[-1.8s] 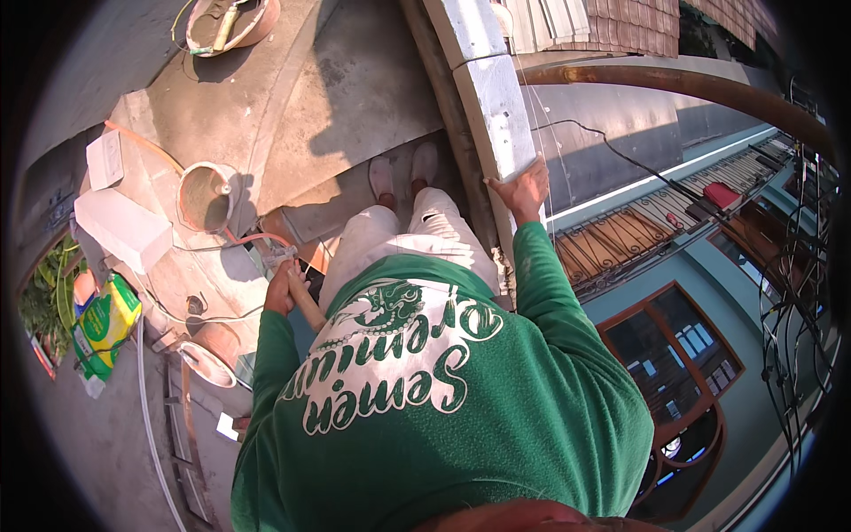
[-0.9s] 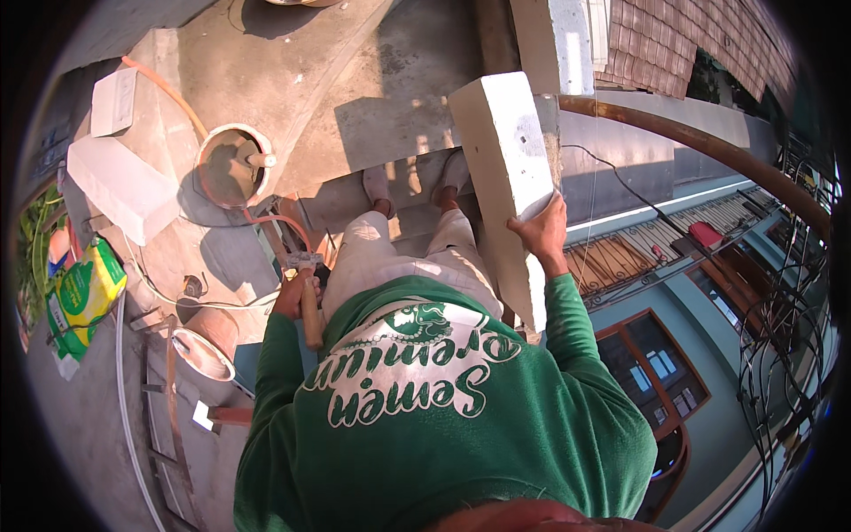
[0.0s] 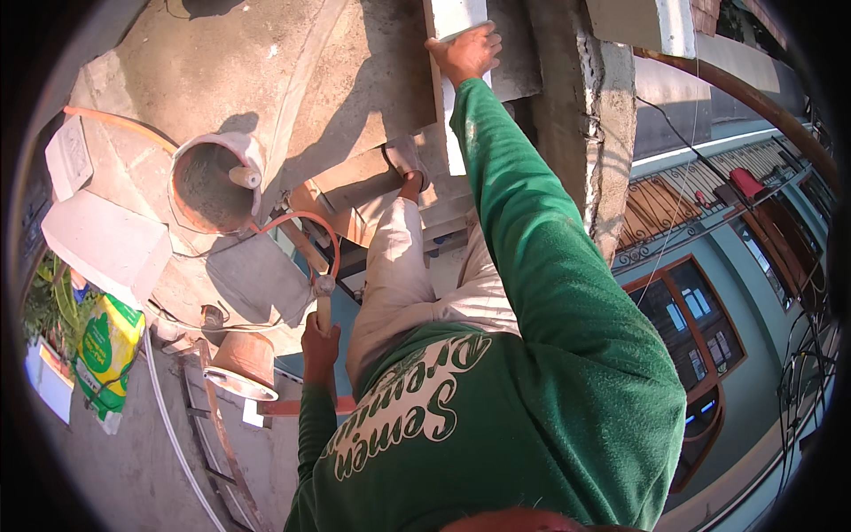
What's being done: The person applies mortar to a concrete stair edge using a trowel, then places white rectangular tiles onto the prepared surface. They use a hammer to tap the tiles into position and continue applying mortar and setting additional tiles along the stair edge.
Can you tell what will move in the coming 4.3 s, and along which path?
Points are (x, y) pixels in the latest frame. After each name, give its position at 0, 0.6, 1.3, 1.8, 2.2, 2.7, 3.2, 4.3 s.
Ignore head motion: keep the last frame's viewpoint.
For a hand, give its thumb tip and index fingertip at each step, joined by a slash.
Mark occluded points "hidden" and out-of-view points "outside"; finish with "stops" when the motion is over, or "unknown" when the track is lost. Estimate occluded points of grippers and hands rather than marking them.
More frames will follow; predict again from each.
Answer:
white rectangular block: (460, 69) (444, 39) (457, 49) stops
wooden-handled hammer: (323, 306) (349, 110) (331, 112) stops
pointed rounded-blade trowel: (239, 177) (239, 177) (259, 207) (599, 167) (614, 155) (605, 156) (592, 154) (552, 157)
left hand: (337, 325)/(320, 314) (343, 139)/(333, 114) (364, 279)/(351, 269) (356, 264)/(344, 250) (358, 261)/(344, 244) stops
right hand: (428, 46)/(492, 28) (443, 145)/(456, 136) (329, 237)/(327, 208) (581, 181)/(579, 193) (607, 166)/(603, 178) (600, 168)/(595, 180) (593, 171)/(587, 181) (553, 176)/(546, 183)

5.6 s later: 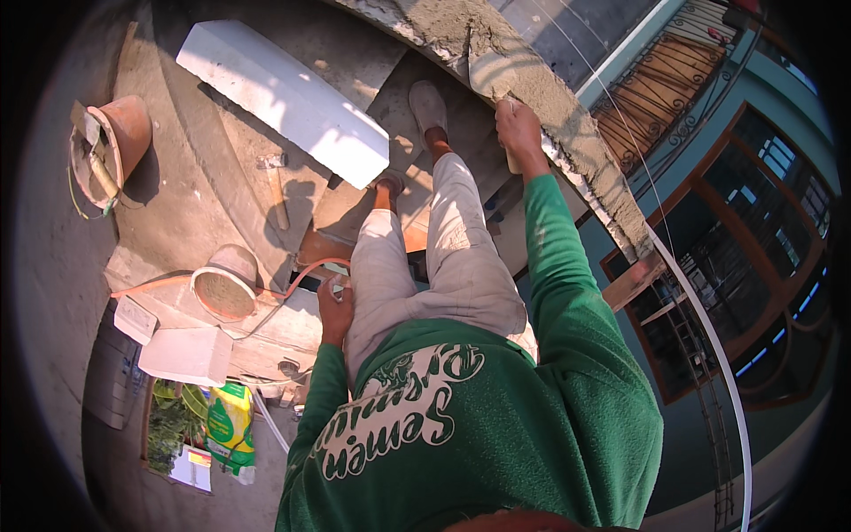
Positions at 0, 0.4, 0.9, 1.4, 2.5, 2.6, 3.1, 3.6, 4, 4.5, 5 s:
wooden-handled hammer: (275, 186) (275, 186) (275, 186) (275, 186) (275, 186) (276, 188) (280, 189) (371, 146) (476, 43) (681, 158) (532, 46)
pointed rounded-blade trowel: (499, 93) (469, 88) (501, 92) (361, 133) (185, 228) stops
left hand: (349, 285)/(338, 274) (347, 284)/(336, 274) (356, 286)/(344, 275) (383, 278)/(371, 276) (396, 277)/(382, 275) (395, 275)/(379, 273) (384, 273)/(357, 271) (387, 263)/(354, 264) (394, 260)/(361, 259) stops
right hand: (500, 101)/(496, 117) (475, 102)/(478, 116) (508, 104)/(508, 119) (403, 144)/(416, 147) (216, 170)/(223, 159) (267, 167)/(278, 158) (269, 174)/(280, 173) (396, 185)/(403, 164) (478, 82)/(493, 71) (564, 73)/(573, 75) (505, 86)/(519, 75)

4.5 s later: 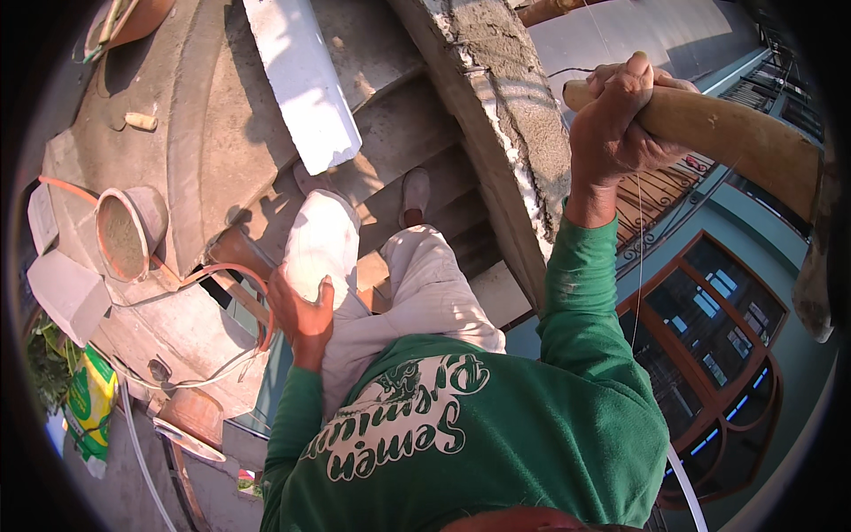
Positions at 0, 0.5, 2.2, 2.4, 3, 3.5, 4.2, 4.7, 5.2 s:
white rectangular block: (300, 69) (300, 69) (300, 69) (300, 69) (278, 36) (297, 30) (280, 94) (158, 197) (206, 181)
wooden-handled hammer: (738, 146) (592, 46) (421, 161) (327, 145) (230, 100) stops
left hand: (324, 282)/(286, 262) (322, 276)/(284, 257) (322, 281)/(281, 270) (321, 280)/(280, 269) (298, 264)/(273, 259) (304, 276)/(283, 269) (225, 299)/(234, 272) (173, 221)/(125, 252) (212, 261)/(127, 246)
right hand: (627, 59)/(633, 68) (544, 82)/(559, 80) (415, 205)/(423, 199) (340, 188)/(348, 181) (291, 105)/(328, 50) (321, 144)/(363, 63) (374, 97)/(327, 144) (284, 187)/(257, 224) (302, 184)/(281, 201)

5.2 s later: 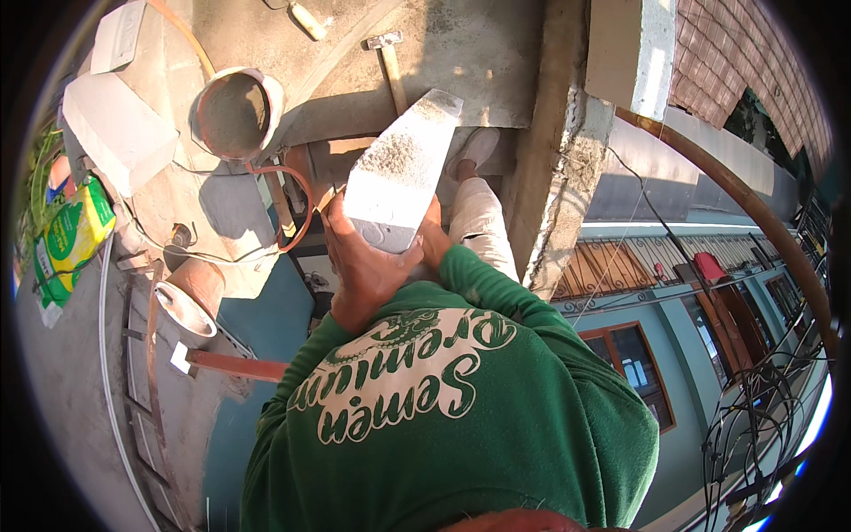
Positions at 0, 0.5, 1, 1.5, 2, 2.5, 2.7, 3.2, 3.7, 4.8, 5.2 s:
white rectangular block: (403, 166) (478, 124) (563, 126) (562, 113) (423, 71) (362, 71) (361, 68) (367, 66) (364, 57) (468, 42) (492, 53)
square-blade trowel: hidden outside outside outside outside outside outside outside outside (477, 60) (520, 63)
left hand: (412, 235)/(343, 188) (413, 212)/(352, 155) (405, 186)/(351, 129) (468, 154)/(418, 87) (463, 188)/(409, 120) (443, 184)/(386, 112) (442, 180)/(383, 109) (450, 178)/(391, 109) (450, 176)/(384, 102) (398, 156)/(330, 105) (386, 161)/(321, 112)
right hand: (430, 180)/(402, 176) (441, 137)/(410, 138) (512, 201)/(520, 191) (581, 82)/(579, 84) outside outside outside outside outside (497, 100)/(511, 97) (518, 97)/(530, 96)

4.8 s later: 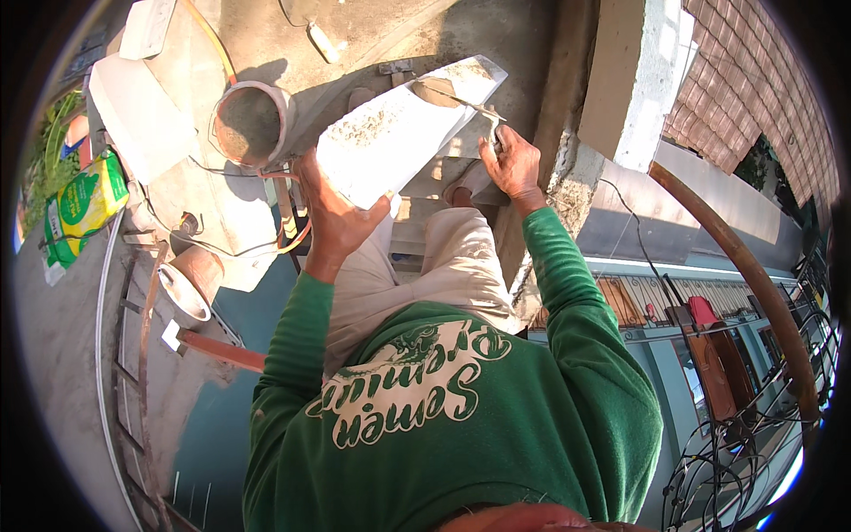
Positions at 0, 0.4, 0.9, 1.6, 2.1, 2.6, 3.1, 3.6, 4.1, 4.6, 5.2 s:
white rectangular block: (406, 129) (404, 131) (405, 138) (396, 157) (398, 155) (393, 157) (392, 157) (393, 157) (406, 152) (410, 161) (404, 162)
square-blade trowel: (465, 104) (508, 107) (485, 124) (487, 113) (509, 99) (520, 98) (513, 89) (471, 132) (420, 171) (458, 154) (415, 245)
left hand: (380, 192)/(324, 143) (370, 195)/(316, 147) (379, 210)/(314, 160) (348, 231)/(307, 175) (339, 237)/(298, 184) (337, 238)/(296, 184) (334, 239)/(294, 182) (341, 230)/(301, 175) (364, 217)/(321, 160) (382, 211)/(338, 155) (394, 216)/(340, 156)
right hand: (483, 141)/(497, 139) (506, 138)/(518, 138) (488, 159)/(500, 160) (500, 138)/(513, 141) (521, 117)/(530, 119) (528, 118)/(530, 133) (525, 107)/(529, 122) (500, 146)/(511, 159) (464, 187)/(480, 200) (493, 176)/(500, 197) (472, 250)/(479, 254)

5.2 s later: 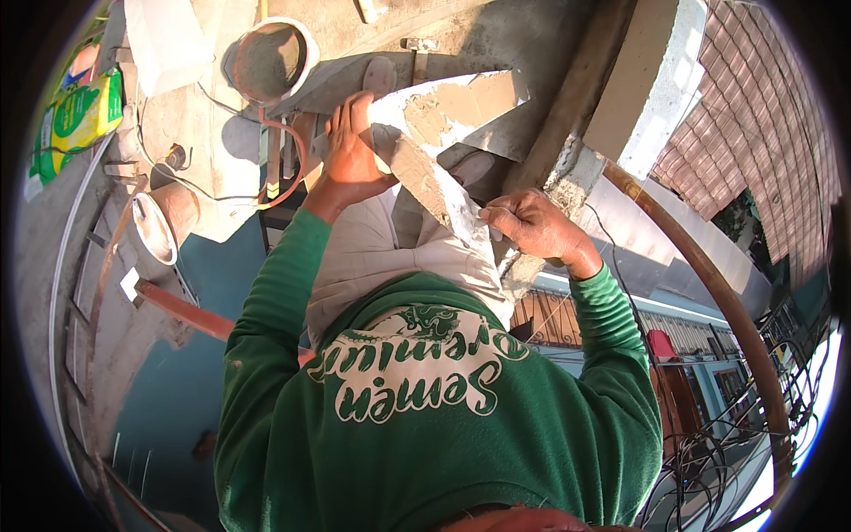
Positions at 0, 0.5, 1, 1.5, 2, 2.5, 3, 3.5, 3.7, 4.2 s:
white rectangular block: (432, 116) (445, 111) (452, 104) (448, 100) (442, 103) (439, 65) (435, 41) (472, 42) (486, 40) (504, 38)
square-blade trowel: (436, 189) (487, 184) (506, 155) (589, 146) outside outside outside outside outside (620, 27)
left hand: (407, 168)/(372, 95) (411, 149)/(393, 80) (435, 141)/(423, 64) (446, 140)/(397, 69) (431, 153)/(387, 76) (416, 122)/(377, 52) (415, 96)/(367, 38) (446, 96)/(401, 33) (459, 90)/(413, 25) (470, 83)/(429, 14)
right hand: (486, 210)/(487, 220) (522, 205)/(525, 229) (537, 194)/(533, 214) (597, 184)/(593, 196) outside outside outside outside outside (615, 88)/(630, 90)

